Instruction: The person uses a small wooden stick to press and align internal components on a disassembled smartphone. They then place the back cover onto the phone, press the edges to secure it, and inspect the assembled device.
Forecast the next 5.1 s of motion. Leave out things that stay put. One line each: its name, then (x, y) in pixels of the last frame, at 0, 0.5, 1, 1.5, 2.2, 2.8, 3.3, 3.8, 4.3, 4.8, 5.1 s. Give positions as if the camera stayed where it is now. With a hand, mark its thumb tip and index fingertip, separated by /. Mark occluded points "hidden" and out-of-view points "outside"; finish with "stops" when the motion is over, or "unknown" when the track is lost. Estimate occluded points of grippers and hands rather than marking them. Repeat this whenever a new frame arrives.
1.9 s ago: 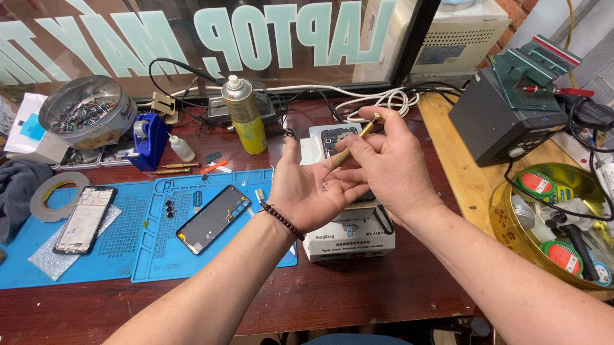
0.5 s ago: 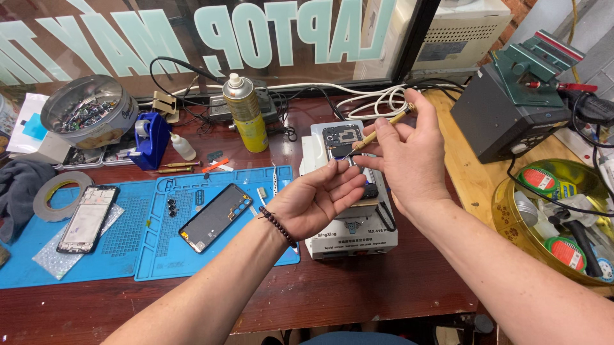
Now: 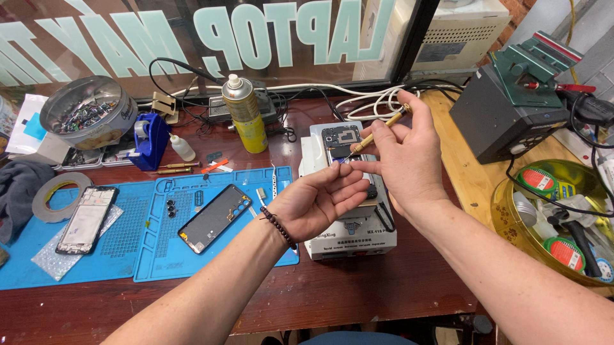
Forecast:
gold precision screwdriver: (378, 132) (378, 136) (389, 156) (386, 158) (377, 155) (374, 159) (373, 155) (376, 156) (374, 157) (390, 168) (391, 180)
left hand: (335, 161)/(353, 168) (336, 163)/(355, 175) (344, 188)/(328, 200) (350, 193)/(333, 203) (350, 191)/(333, 204) (349, 190)/(330, 202) (349, 191)/(331, 204) (349, 191)/(329, 203) (351, 191)/(332, 206) (299, 163)/(307, 192) (330, 176)/(319, 196)
right hand: (377, 123)/(395, 95) (373, 134)/(388, 100) (382, 160)/(393, 126) (379, 161)/(387, 126) (373, 154)/(370, 129) (373, 155)/(368, 126) (368, 158)/(366, 127) (363, 159)/(368, 137) (367, 165)/(366, 135) (379, 172)/(376, 174) (371, 184)/(373, 184)

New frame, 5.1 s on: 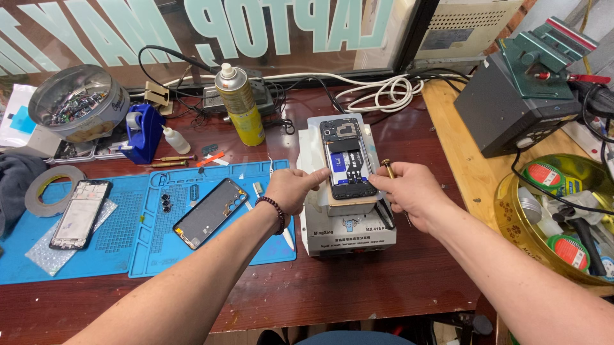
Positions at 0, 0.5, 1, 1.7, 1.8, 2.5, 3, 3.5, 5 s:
gold precision screwdriver: (391, 174) (389, 170) (385, 169) (382, 115) (366, 115) (357, 125) (378, 116) (376, 115) (369, 122)
opened smartphone with blue battery: (347, 158) (346, 152) (344, 147) stops
left hand: (328, 169)/(318, 190) (325, 164)/(319, 183) (336, 175)/(326, 192) (273, 128)/(330, 131) (275, 123)/(338, 131) (277, 120)/(351, 142) (328, 150)/(340, 150) (328, 148)/(340, 149) (327, 155)/(337, 159)
right hand: (371, 178)/(372, 179) (369, 172)/(370, 174) (367, 176)/(369, 172) (403, 79)/(380, 102) (364, 107)/(363, 107) (347, 129)/(367, 82) (372, 111)/(395, 84) (371, 112)/(392, 84) (362, 122)/(388, 87)

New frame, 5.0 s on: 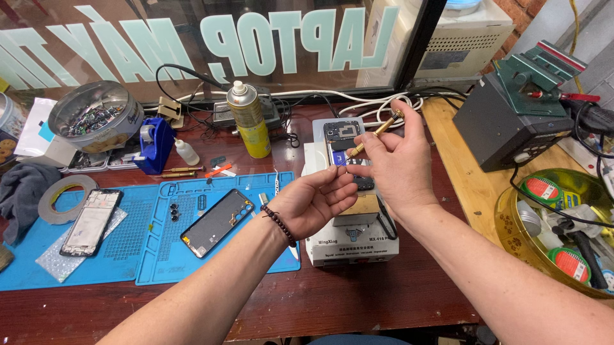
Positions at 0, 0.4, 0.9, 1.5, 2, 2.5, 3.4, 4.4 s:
gold precision screwdriver: (372, 135) (370, 138) (366, 148) (356, 150) (355, 150) (349, 150) (342, 154) (345, 150)
left hand: (331, 167)/(341, 171) (331, 165)/(342, 170) (331, 187)/(328, 190) (329, 189)/(329, 191) (329, 188)/(329, 192) (331, 187)/(329, 193) (337, 187)/(328, 192) (337, 186)/(329, 192)
right hand: (366, 136)/(390, 103) (365, 137)/(383, 108) (357, 152)/(374, 121) (348, 156)/(361, 122) (347, 156)/(358, 122) (340, 158)/(350, 122) (339, 158)/(333, 151) (335, 157)/(338, 139)

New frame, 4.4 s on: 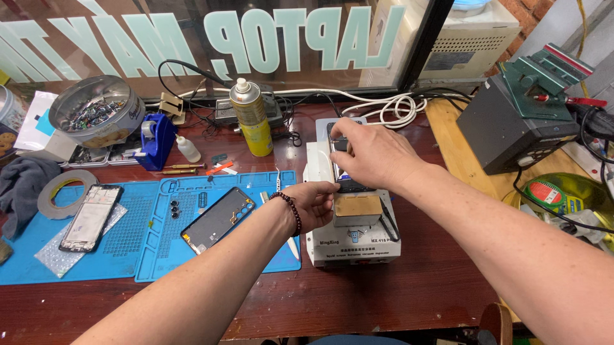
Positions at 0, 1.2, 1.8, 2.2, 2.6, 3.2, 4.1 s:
gold precision screwdriver: (347, 150) (347, 157) (367, 151) (373, 154) (376, 154) (380, 155) (381, 156)
left hand: (338, 186)/(330, 191) (251, 141)/(331, 152) (299, 140)/(340, 151) (322, 160)/(334, 161) (326, 162)/(336, 160) (330, 164)/(336, 159) (329, 167)/(336, 161)
right hand: (337, 157)/(340, 139) (339, 153)/(342, 129) (357, 145)/(364, 129) (367, 145)/(373, 133) (370, 145)/(377, 134) stops

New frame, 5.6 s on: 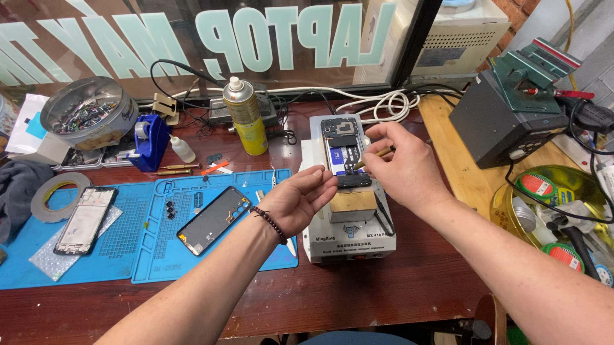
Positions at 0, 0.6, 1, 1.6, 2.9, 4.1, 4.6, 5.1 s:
gold precision screwdriver: (373, 157) (372, 159) (355, 148) (349, 154) hidden (361, 153) (389, 146) (392, 159)
left hand: (316, 171)/(322, 169) (317, 173)/(322, 173) (321, 174)/(323, 172) (311, 168)/(316, 168) (311, 166)/(313, 168) (321, 168)/(326, 170) (323, 168)/(336, 175) (325, 176)/(335, 181)
right hand: (366, 155)/(367, 137) (363, 159)/(364, 139) (346, 156)/(346, 137) (352, 152)/(347, 144) (343, 155)/(333, 138) (356, 151)/(355, 127) (388, 142)/(384, 123) (391, 157)/(386, 141)

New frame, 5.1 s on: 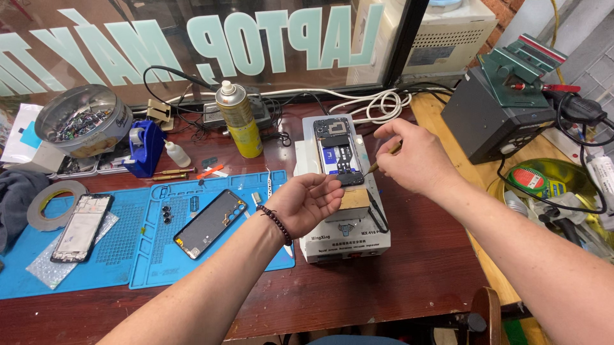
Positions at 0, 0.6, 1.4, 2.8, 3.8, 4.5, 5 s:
gold precision screwdriver: (386, 157) (387, 159) (387, 157) (370, 153) hidden (360, 141) (355, 138)
left hand: (320, 176)/(331, 181) (319, 177)/(330, 181) (320, 178)/(330, 181) (322, 176)/(333, 180) (323, 181)/(336, 183) (259, 139)/(326, 147) (262, 138)/(335, 147)
right hand: (385, 155)/(379, 139) (385, 157)/(379, 141) (384, 156)/(378, 140) (368, 157)/(357, 143) (358, 157)/(366, 140) (358, 161)/(354, 127) (353, 135)/(366, 108)

